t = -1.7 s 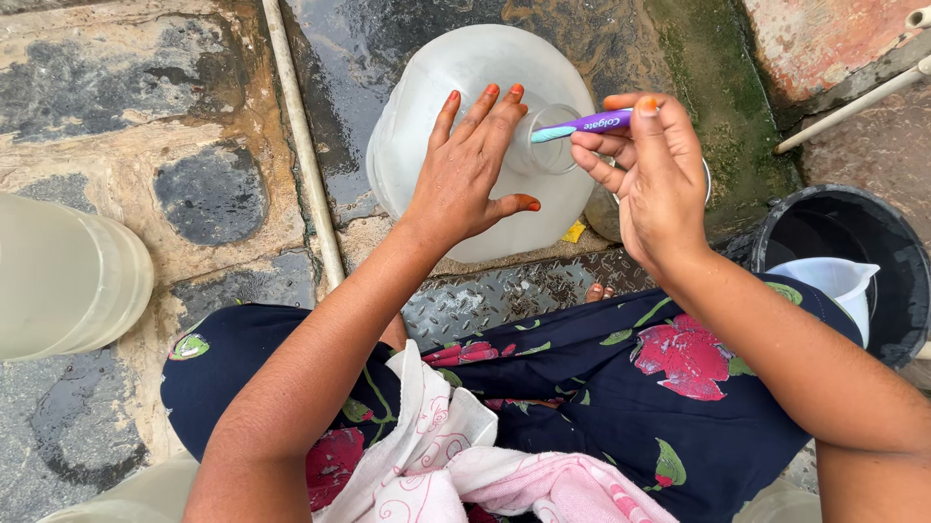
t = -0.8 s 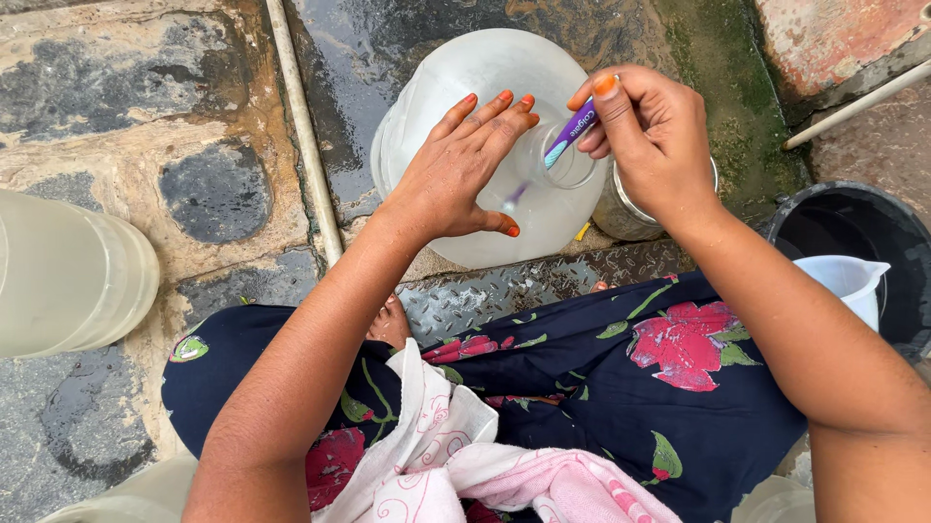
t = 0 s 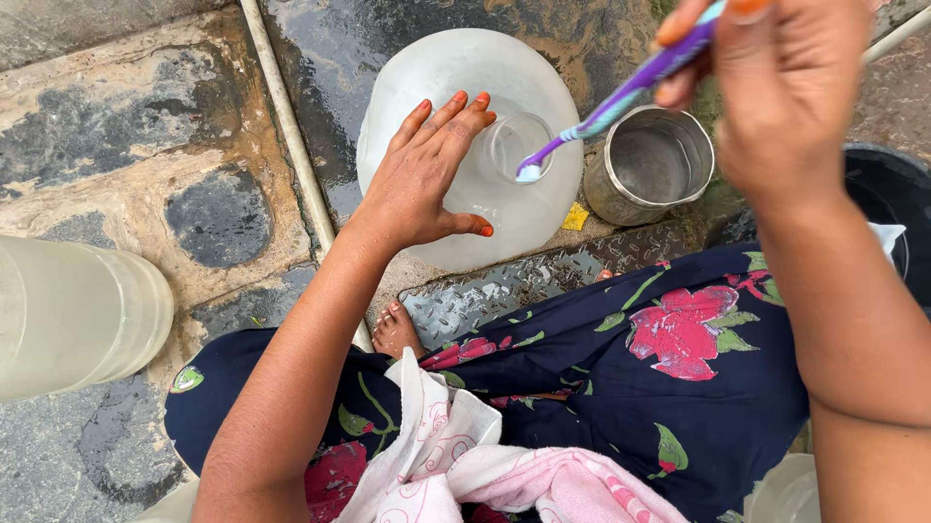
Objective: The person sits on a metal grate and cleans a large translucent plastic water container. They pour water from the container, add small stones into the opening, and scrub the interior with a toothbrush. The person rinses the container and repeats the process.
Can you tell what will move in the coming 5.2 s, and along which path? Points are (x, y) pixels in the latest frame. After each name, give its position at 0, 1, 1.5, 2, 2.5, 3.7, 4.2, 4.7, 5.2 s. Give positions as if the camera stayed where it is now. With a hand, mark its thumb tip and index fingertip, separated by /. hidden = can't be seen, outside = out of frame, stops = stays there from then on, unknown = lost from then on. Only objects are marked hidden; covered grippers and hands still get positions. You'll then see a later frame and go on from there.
purple Colgate toothbrush: (618, 102) (512, 165) (510, 171) (498, 165) (492, 179) (509, 177) (507, 181) (509, 183) (496, 186)
large translucent plastic water container: (470, 150) (444, 159) (450, 156) (450, 155) (456, 171) (472, 176) (468, 174) (472, 175) (464, 176)
left hand: (487, 239)/(490, 114) (483, 242)/(489, 122) (480, 244)/(492, 124) (500, 222)/(478, 120) (494, 231)/(498, 134) (501, 253)/(502, 130) (501, 252)/(502, 132) (500, 256)/(510, 141) (524, 228)/(497, 140)
right hand: (711, 11)/(657, 58) (539, 112)/(545, 131) (515, 136)/(527, 150) (522, 122)/(522, 136) (506, 124)/(503, 142) (515, 116)/(515, 133) (513, 141)/(513, 146) (512, 145)/(519, 151) (508, 160)/(513, 165)

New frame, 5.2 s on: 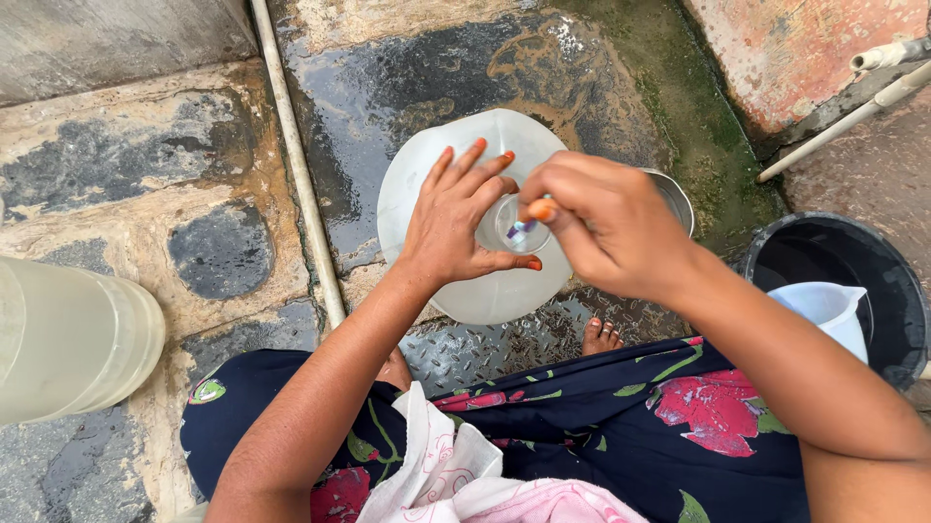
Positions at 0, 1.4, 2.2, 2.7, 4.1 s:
purple Colgate toothbrush: (522, 227) (593, 188) (528, 226) (531, 232) (590, 200)
large translucent plastic water container: (479, 216) (500, 214) (494, 215) (500, 218) (496, 231)
left hand: (531, 266)/(511, 186) (524, 282)/(521, 187) (527, 280)/(520, 181) (530, 285)/(525, 177) (517, 276)/(529, 192)
right hand: (536, 206)/(537, 210) (635, 110)/(610, 148) (528, 180)/(527, 186) (539, 206)/(538, 207) (644, 117)/(615, 146)

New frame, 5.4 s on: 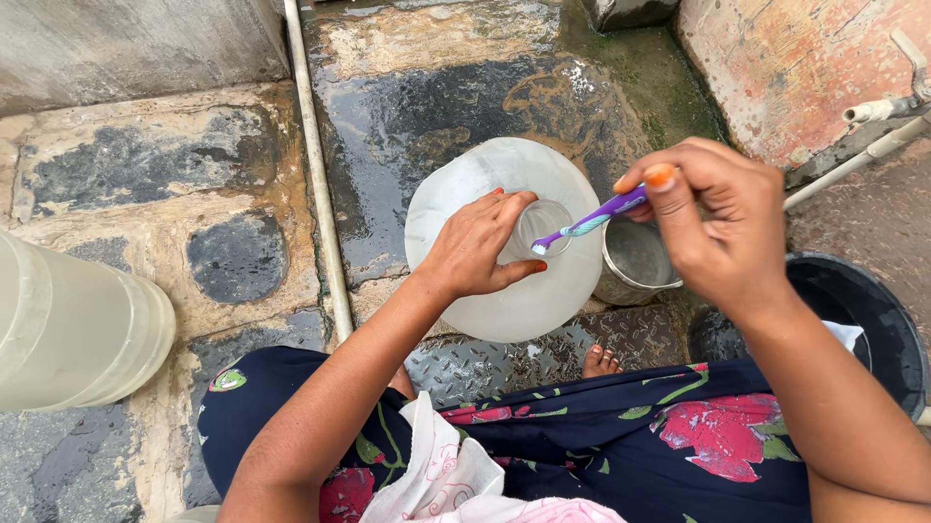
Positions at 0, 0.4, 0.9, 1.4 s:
purple Colgate toothbrush: (594, 219) (557, 240) (546, 242) (540, 242)
left hand: (542, 270)/(534, 199) (528, 289)/(552, 216) (548, 272)/(544, 205) (534, 279)/(546, 205)
right hand: (643, 169)/(623, 184) (598, 187)/(583, 204) (569, 200)/(562, 205) (570, 207)/(559, 212)

